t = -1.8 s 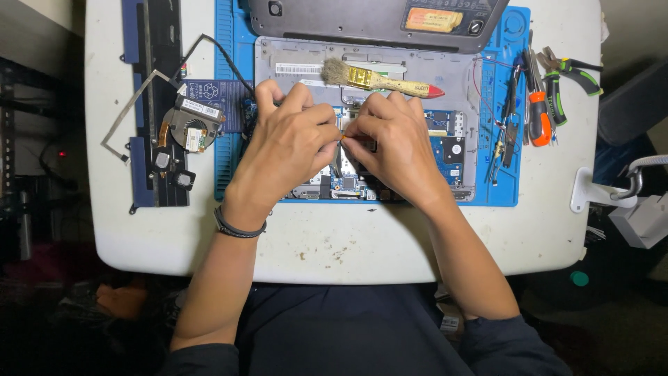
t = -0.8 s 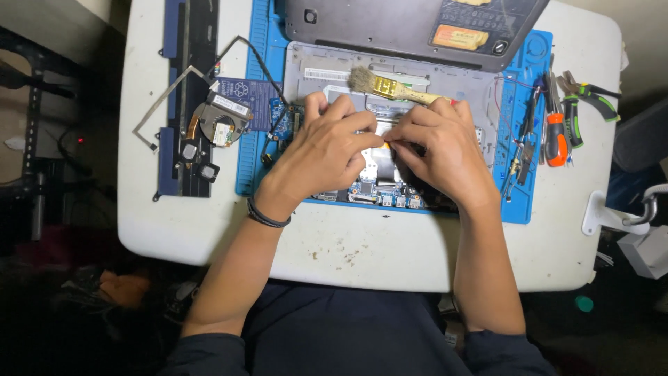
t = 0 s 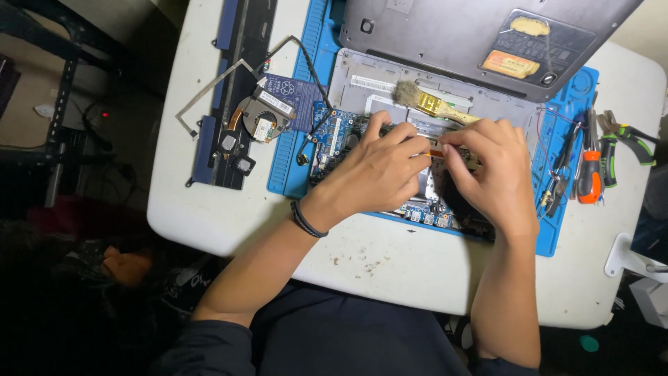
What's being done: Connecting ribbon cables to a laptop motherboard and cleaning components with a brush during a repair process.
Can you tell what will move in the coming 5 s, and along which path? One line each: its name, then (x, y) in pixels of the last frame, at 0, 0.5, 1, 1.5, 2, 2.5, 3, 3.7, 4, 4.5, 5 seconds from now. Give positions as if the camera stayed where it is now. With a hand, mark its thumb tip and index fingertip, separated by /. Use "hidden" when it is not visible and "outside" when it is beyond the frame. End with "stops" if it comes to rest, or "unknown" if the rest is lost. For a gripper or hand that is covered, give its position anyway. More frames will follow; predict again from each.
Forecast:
paintbrush with red-tipped wooden handle: (447, 111) (447, 111) (447, 111) (447, 111) (447, 111) (447, 111) (452, 111) (499, 139) (507, 139) (507, 137) (499, 146)
small wireless card with white label: (262, 128) (262, 128) (262, 128) (267, 123) (406, 128) (451, 147) (433, 125) (424, 105) (425, 114) (423, 109) (417, 130)
orange ribbon cable: (435, 154) (427, 153) (418, 152) (414, 152) (440, 155) stops
left hand: (409, 169)/(420, 169) (423, 178)/(414, 174) (382, 154)/(373, 142) (371, 156)/(359, 133) (447, 182)/(427, 146) (442, 147)/(459, 125) (422, 127)/(437, 107) (416, 113)/(431, 89) (422, 119)/(444, 102) (420, 119)/(430, 113) (414, 133)/(413, 145)
right hand: (446, 145)/(442, 147) (362, 153)/(353, 135) (276, 145)/(274, 114) (272, 143)/(281, 117) (405, 141)/(419, 117) (442, 156)/(457, 131) (474, 126)/(484, 108) (552, 138)/(541, 129) (563, 143)/(551, 135) (554, 150)/(549, 144) (551, 148)/(543, 146)

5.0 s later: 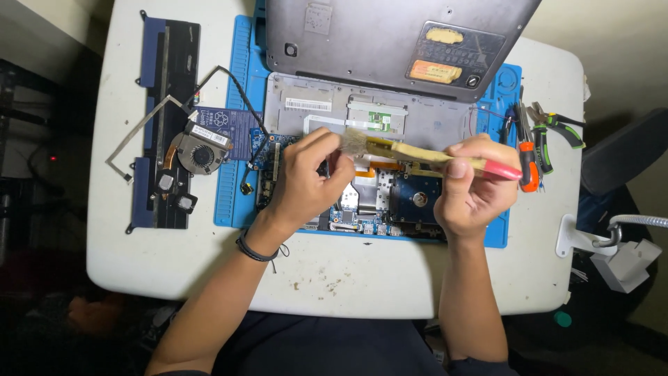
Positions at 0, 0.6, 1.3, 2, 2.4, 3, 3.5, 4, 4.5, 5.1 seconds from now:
paintbrush with red-tipped wooden handle: (426, 156) (444, 159) (445, 164) (453, 154) (432, 166) (423, 167) (419, 160) (419, 161) (436, 169) (439, 161)
small wireless card with white label: (345, 149) (351, 151) (343, 135) (347, 141) (348, 131) (341, 136) (347, 143) (341, 133) (343, 130) (345, 128)
left hand: (343, 152)/(345, 164) (343, 151)/(343, 165) (336, 140)/(350, 154) (353, 148)/(330, 158) (346, 141)/(353, 130) (340, 141)/(339, 131) (341, 137)/(338, 129) (344, 140)/(344, 120) (333, 136)/(329, 125) (337, 139)/(335, 125)
right hand: (464, 155)/(461, 153) (476, 157)/(474, 157) (477, 163)/(476, 166) (501, 170)/(498, 157) (468, 164)/(467, 165) (447, 172)/(449, 172) (450, 170)/(450, 168) (447, 169)/(447, 167) (474, 171)/(467, 170) (486, 165)/(478, 158)

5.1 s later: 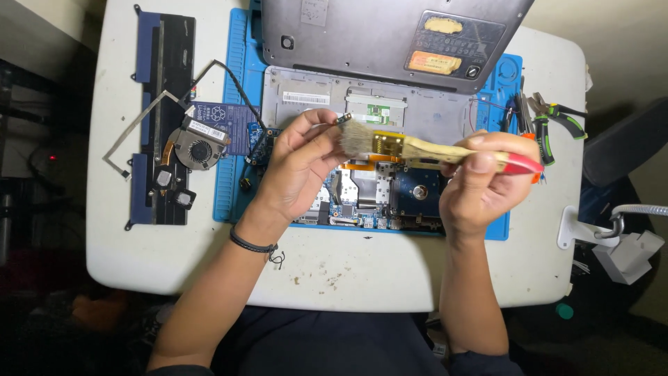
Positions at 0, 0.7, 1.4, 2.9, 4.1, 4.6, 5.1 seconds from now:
paintbrush with red-tipped wooden handle: (438, 151) (442, 139) (425, 151) (453, 144) (412, 137) (479, 135) (456, 142)
small wireless card with white label: (343, 120) (351, 127) (344, 125) (356, 138) (374, 149) (357, 134) (361, 141)
left hand: (335, 132)/(333, 118) (342, 139)/(359, 113) (347, 135)/(354, 117) (345, 133)/(366, 122) (371, 159)/(380, 139) (354, 150)/(346, 129) (360, 159)/(358, 124)
right hand: (485, 154)/(477, 148) (490, 140)/(483, 136) (456, 161)/(458, 157) (484, 147)/(485, 150) (421, 137)/(416, 131) (532, 120)/(519, 113) (499, 141)/(498, 131)

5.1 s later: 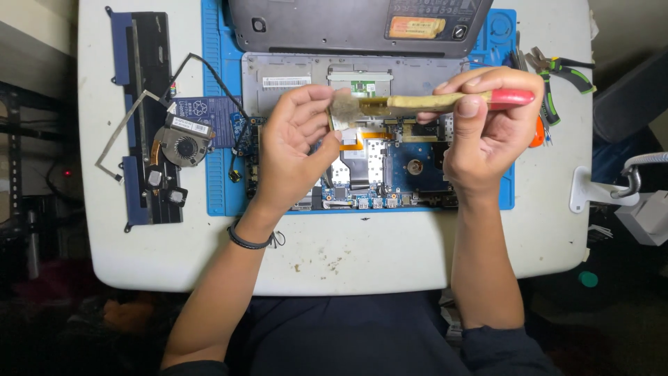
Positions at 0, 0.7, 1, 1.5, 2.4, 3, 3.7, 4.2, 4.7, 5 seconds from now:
paintbrush with red-tipped wooden handle: (430, 103) (426, 105) (433, 102) (443, 93) (400, 119) (442, 105) (457, 101) (447, 116) (461, 109) (452, 116)
small wireless card with white label: (337, 117) (334, 117) (335, 126) (337, 136) (344, 129) (350, 123) (358, 125) (351, 121) (343, 117) (330, 113)
left hand: (340, 136)/(331, 99) (333, 133)/(326, 89) (323, 123)/(321, 94) (333, 142)/(340, 113) (318, 122)/(315, 101) (340, 134)/(342, 120) (347, 142)/(358, 99) (345, 139)/(359, 101) (346, 134)/(341, 99) (338, 125)/(324, 100)
right hand: (474, 96)/(476, 86) (467, 104)/(473, 94) (469, 99)/(476, 92) (483, 79)/(487, 79) (449, 123)/(454, 108) (496, 87)/(497, 85) (515, 86)/(520, 83) (502, 97)/(504, 93) (513, 93)/(520, 91) (499, 107)/(510, 106)

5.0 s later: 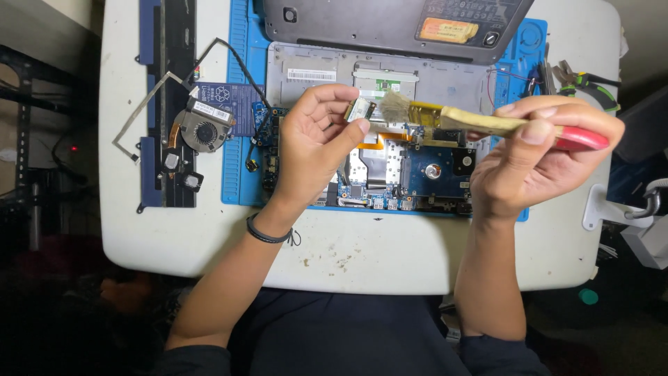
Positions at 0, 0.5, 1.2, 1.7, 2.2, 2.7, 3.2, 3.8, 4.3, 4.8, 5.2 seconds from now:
paintbrush with red-tipped wooden handle: (488, 123) (441, 127) (462, 123) (443, 125) (456, 125) (440, 130) (455, 124) (462, 119) (441, 126) (456, 135) (492, 115)
left hand: (365, 123)/(354, 97) (358, 122)/(362, 101) (349, 115)/(347, 99) (360, 120)/(358, 105) (352, 123)/(351, 102) (352, 126)/(360, 109) (342, 109)/(351, 92) (347, 114)/(349, 96) (347, 124)/(354, 90) (353, 115)/(364, 89) (356, 123)/(363, 109)
right hand: (542, 118)/(550, 118) (482, 134)/(494, 129) (496, 121)/(509, 126) (490, 125)/(503, 122) (510, 126)/(518, 123) (484, 137)/(496, 131) (512, 132)/(523, 124) (510, 125)/(523, 119) (486, 128)/(500, 122) (498, 129)/(507, 122) (543, 107)/(550, 100)

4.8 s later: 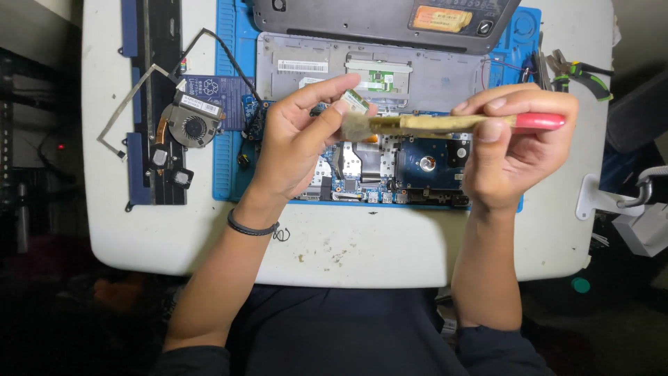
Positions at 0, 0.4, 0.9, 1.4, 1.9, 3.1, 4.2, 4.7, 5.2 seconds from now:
paintbrush with red-tipped wooden handle: (451, 124) (488, 103) (404, 99) (384, 87) (390, 84) (380, 86) stops
small wireless card with white label: (355, 102) (357, 111) (330, 83) (318, 76) (374, 105) (460, 113) (468, 124) stops
left hand: (346, 106)/(357, 79) (349, 114)/(356, 100) (323, 90)/(323, 55) (312, 82)/(308, 50) (365, 105)/(366, 72) (451, 126)/(467, 101) (446, 116)/(460, 97) (438, 127)/(453, 116) (439, 128)/(453, 117)
right hand: (494, 118)/(503, 110) (539, 94)/(547, 87) (441, 80)/(448, 77) (424, 73)/(425, 70) (429, 77)/(426, 74) (469, 108)/(472, 103) (479, 117)/(473, 112) (489, 113)/(478, 112) (488, 112)/(476, 110)

